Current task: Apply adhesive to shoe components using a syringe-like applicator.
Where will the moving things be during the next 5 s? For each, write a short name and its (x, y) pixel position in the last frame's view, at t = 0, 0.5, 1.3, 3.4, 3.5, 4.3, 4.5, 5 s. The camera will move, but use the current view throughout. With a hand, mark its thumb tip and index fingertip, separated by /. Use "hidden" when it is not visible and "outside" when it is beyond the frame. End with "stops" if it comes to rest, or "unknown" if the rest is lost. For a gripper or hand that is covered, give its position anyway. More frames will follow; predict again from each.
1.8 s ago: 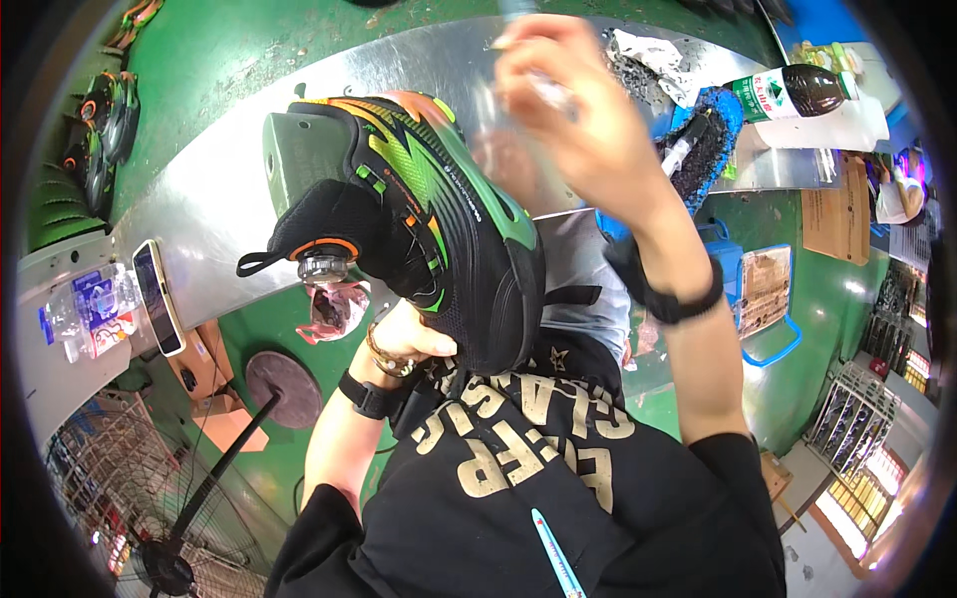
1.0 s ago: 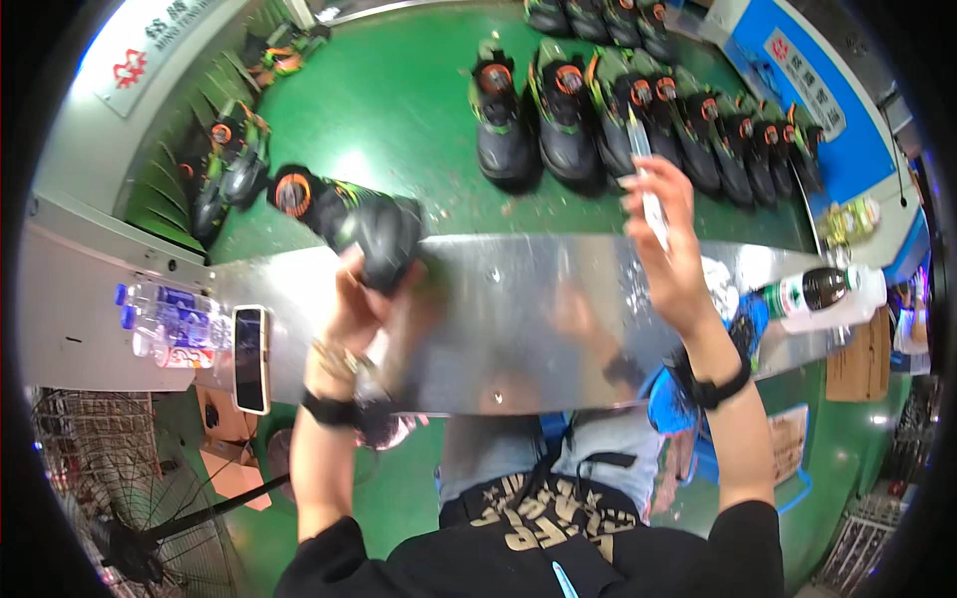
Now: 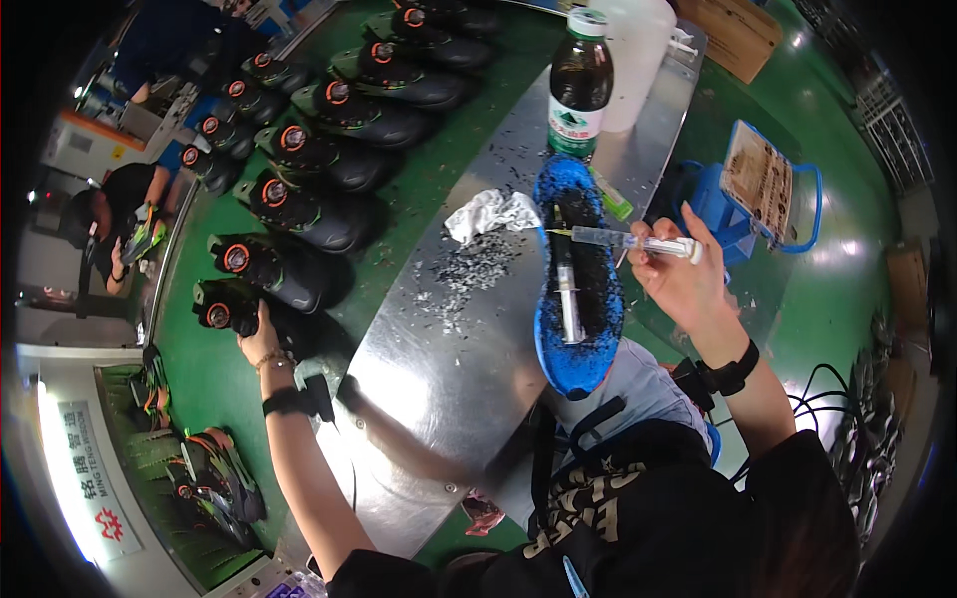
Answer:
black and green sneaker on a last: (229, 306) (342, 442) (421, 471) (438, 464) (443, 466) (444, 473) (442, 473) (433, 480)
syringe with clear adhesive: (628, 241) (647, 261) (637, 299) (518, 405) (517, 404) (510, 415) (508, 417) (469, 352)
left hand: (262, 297)/(248, 314) (357, 479)/(334, 462) (323, 499)/(324, 480) (446, 542)/(428, 517) (463, 545)/(444, 513) (455, 553)/(472, 501) (446, 553)/(467, 500) (447, 557)/(467, 502)
right hand: (694, 204)/(672, 242) (707, 229)/(684, 283) (701, 292)/(660, 350) (555, 375)/(565, 430) (558, 376)/(565, 430) (566, 386)/(569, 442) (567, 387)/(570, 443) (470, 277)/(518, 327)

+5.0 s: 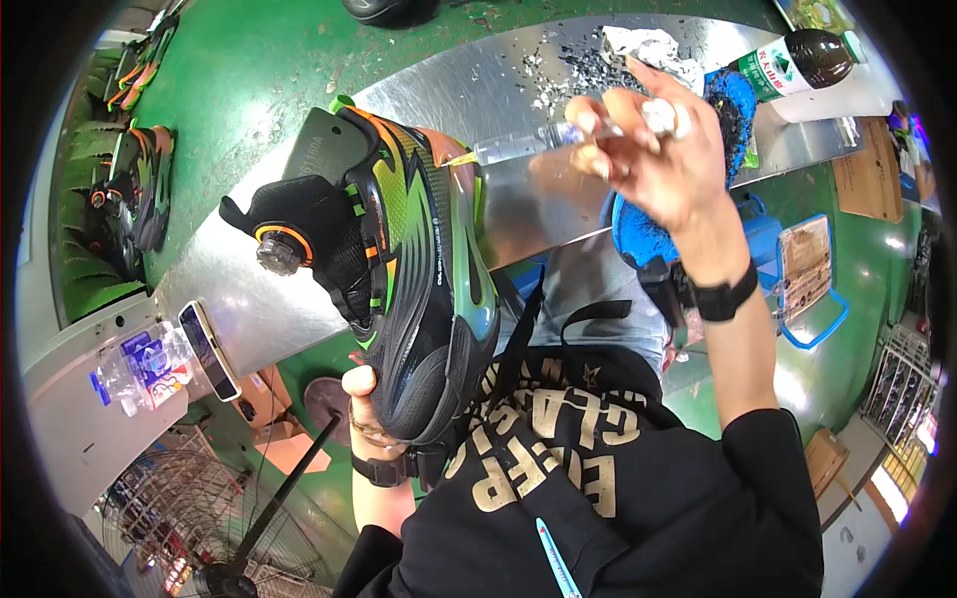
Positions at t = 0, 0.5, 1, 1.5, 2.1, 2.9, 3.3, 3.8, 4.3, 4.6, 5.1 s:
black and green sneaker on a last: (392, 266) (414, 266) (465, 253) (473, 234) (427, 253) (423, 237) (393, 264) (421, 270) (415, 280) (369, 301) (438, 242)
syringe with clear adhesive: (561, 138) (577, 205) (655, 323) (718, 315) (592, 141) (595, 185) stops
syringe with black adhesive: (688, 155) (688, 155) (688, 155) (688, 155) (688, 155) (703, 146) (732, 211) (742, 236) (751, 229) (757, 214) (730, 232)
left hand: (353, 378)/(412, 317) (403, 386)/(442, 309) (519, 351)/(543, 270) (547, 320)/(556, 245) (436, 372)/(468, 298) (317, 268)/(326, 243) (283, 291)/(314, 256) (284, 296)/(283, 247) (270, 316)/(272, 265) (260, 308)/(228, 219) (496, 181)/(459, 47)
right hand: (642, 66)/(658, 145) (680, 129)/(659, 246) (786, 307)/(701, 416) (810, 394)/(748, 413) (594, 219)/(619, 152) (626, 209)/(658, 182) (769, 223)/(717, 229) (817, 255)/(748, 271) (818, 258)/(752, 271) (822, 218)/(772, 247) (920, 305)/(803, 435)

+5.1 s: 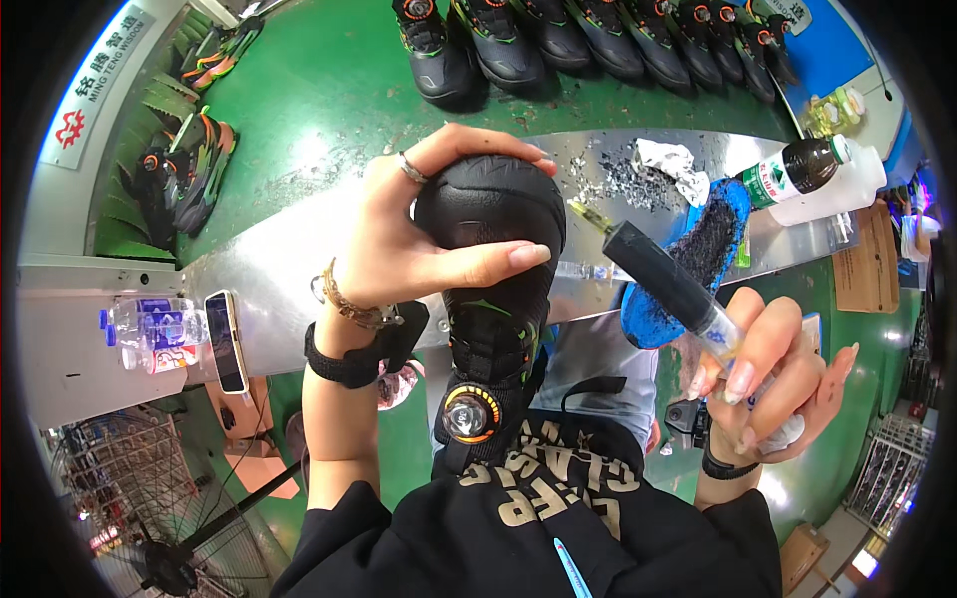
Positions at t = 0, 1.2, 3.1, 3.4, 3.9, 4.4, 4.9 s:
black and green sneaker on a last: (490, 292) (440, 252) (482, 312) (478, 304) (477, 305) (485, 300) (495, 237)
syringe with black adhesive: (695, 311) (561, 321) (691, 363) (657, 384) (619, 366) (661, 378) (665, 346)
left hand: (538, 257)/(529, 160) (381, 151)/(388, 111) (514, 401)/(523, 341) (540, 383)/(544, 327) (545, 384)/(548, 325) (539, 372)/(559, 316) (565, 260)/(580, 237)
right hand: (853, 348)/(747, 453) (674, 282)/(615, 362) (729, 358)/(684, 380) (731, 406)/(660, 442) (698, 385)/(634, 428) (757, 372)/(690, 449) (737, 379)/(661, 420)

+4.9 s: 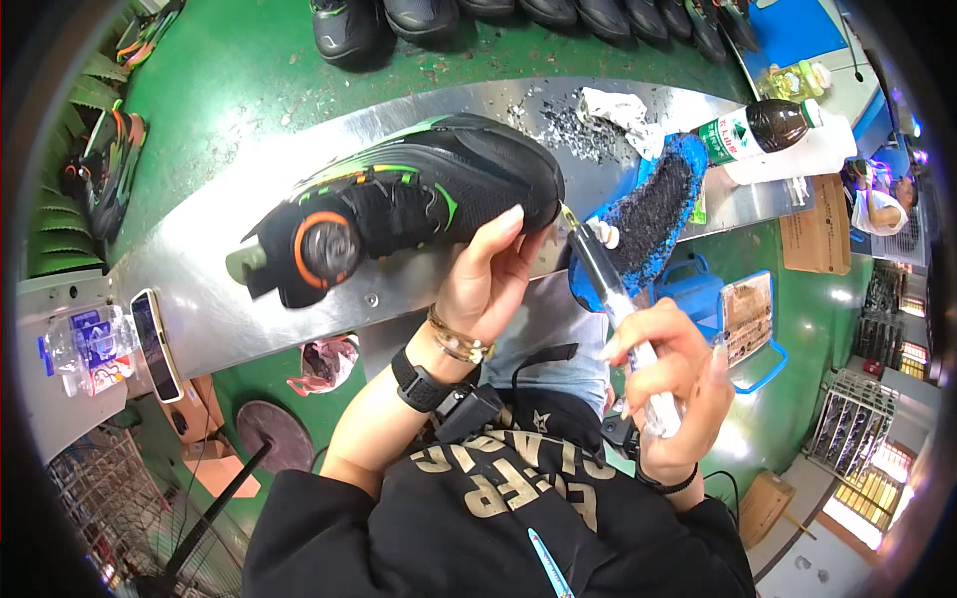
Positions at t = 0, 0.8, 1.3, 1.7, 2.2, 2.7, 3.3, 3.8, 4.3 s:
black and green sneaker on a last: (411, 194) (227, 77) (141, 136) stops
black and green sneaker on a last: (347, 27) (347, 27) (347, 27) (315, 18) (295, 272) (345, 292) (432, 261) (398, 246) (359, 248)
syringe with black adhesive: (621, 311) (635, 253) (698, 239) (717, 256) (691, 274) (689, 285) (666, 297) (616, 248) (546, 249)
left hand: (502, 219)/(518, 192) (294, 78)/(306, 79) (141, 173)/(154, 179) (332, 23)/(339, 41) (273, 377)/(289, 360) (252, 255)/(234, 200) (535, 198)/(518, 101) (449, 152)/(447, 40) (328, 118)/(342, 69)
right hand: (720, 355)/(628, 401) (668, 327)/(602, 329) (737, 263)/(691, 261) (756, 296)/(693, 284) (727, 277)/(668, 285) (744, 268)/(673, 293) (856, 363)/(727, 435) (782, 271)/(681, 355) (665, 255)/(603, 318)

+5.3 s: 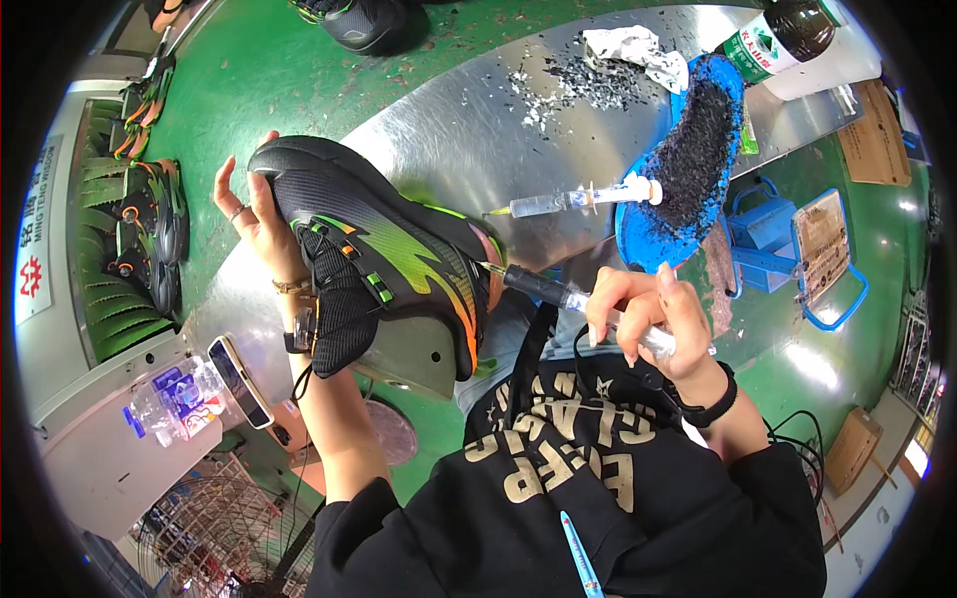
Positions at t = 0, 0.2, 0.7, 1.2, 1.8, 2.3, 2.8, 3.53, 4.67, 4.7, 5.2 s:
black and green sneaker on a last: (381, 257) (376, 261) (355, 269) (451, 316) (449, 283) (445, 294) (447, 253) (481, 211) (395, 282) (394, 285) (400, 290)
syringe with clear adhesive: (577, 199) (577, 199) (577, 199) (577, 199) (577, 199) (577, 199) (577, 199) hidden (554, 220) (551, 224) (656, 193)
syringe with black adhesive: (583, 305) (582, 307) (753, 183) (742, 243) (650, 317) (645, 321) (687, 327) (708, 165) (731, 135) stops
left hand: (252, 173)/(231, 159) (249, 183)/(231, 170) (272, 315)/(261, 319) (489, 397)/(486, 326) (543, 355)/(533, 281) (545, 360)/(535, 282) (550, 252)/(553, 194) (493, 233)/(536, 209) (301, 332)/(300, 310) (304, 331)/(303, 310) (298, 316)/(303, 295)
right hand: (678, 267)/(634, 363) (674, 274)/(631, 367) (828, 226)/(765, 257) (806, 242)/(757, 286) (795, 344)/(689, 408) (793, 321)/(694, 411) (820, 419)/(709, 446) (680, 269)/(680, 262) (599, 272)/(593, 259) (600, 271)/(593, 257) (653, 271)/(646, 227)

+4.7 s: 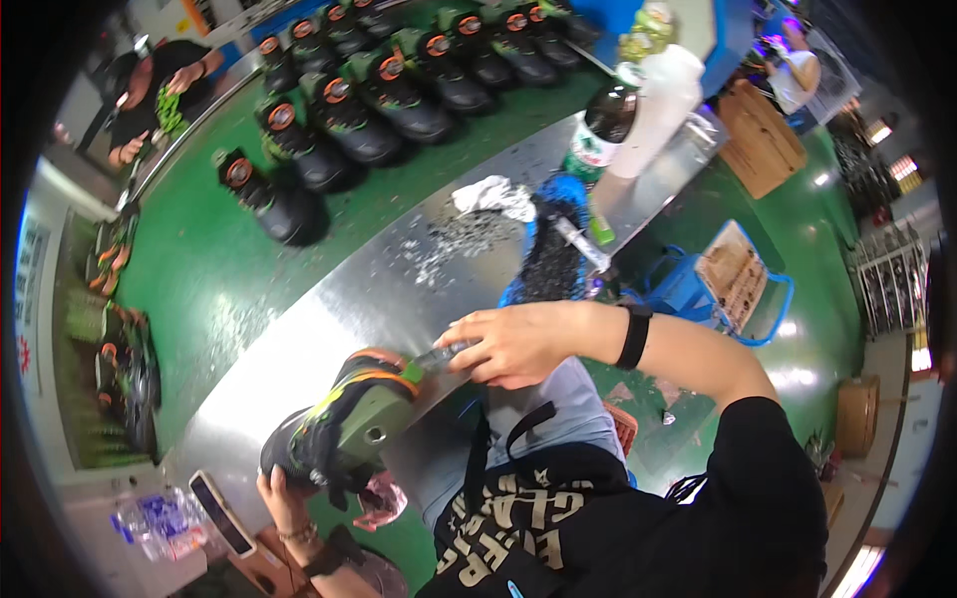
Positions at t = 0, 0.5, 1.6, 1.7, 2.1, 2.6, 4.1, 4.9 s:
black and green sneaker on a last: (341, 426) (345, 430) (380, 440) (383, 442) (386, 437) (390, 431) (386, 417) (390, 420)
syringe with clear adhesive: (446, 356) (508, 310) (552, 348) (510, 373) (487, 374) (505, 373) (485, 364) (483, 360)
left hand: (272, 471)/(269, 454) (266, 457)/(268, 440) (277, 462)/(255, 424) (279, 463)/(255, 424) unknown
right hand: (496, 383)/(487, 374) (526, 368)/(513, 338) (666, 332)/(605, 403) (633, 345)/(591, 428) (597, 327)/(588, 415) (616, 318)/(600, 410) (583, 315)/(565, 399) (573, 279)/(572, 372)

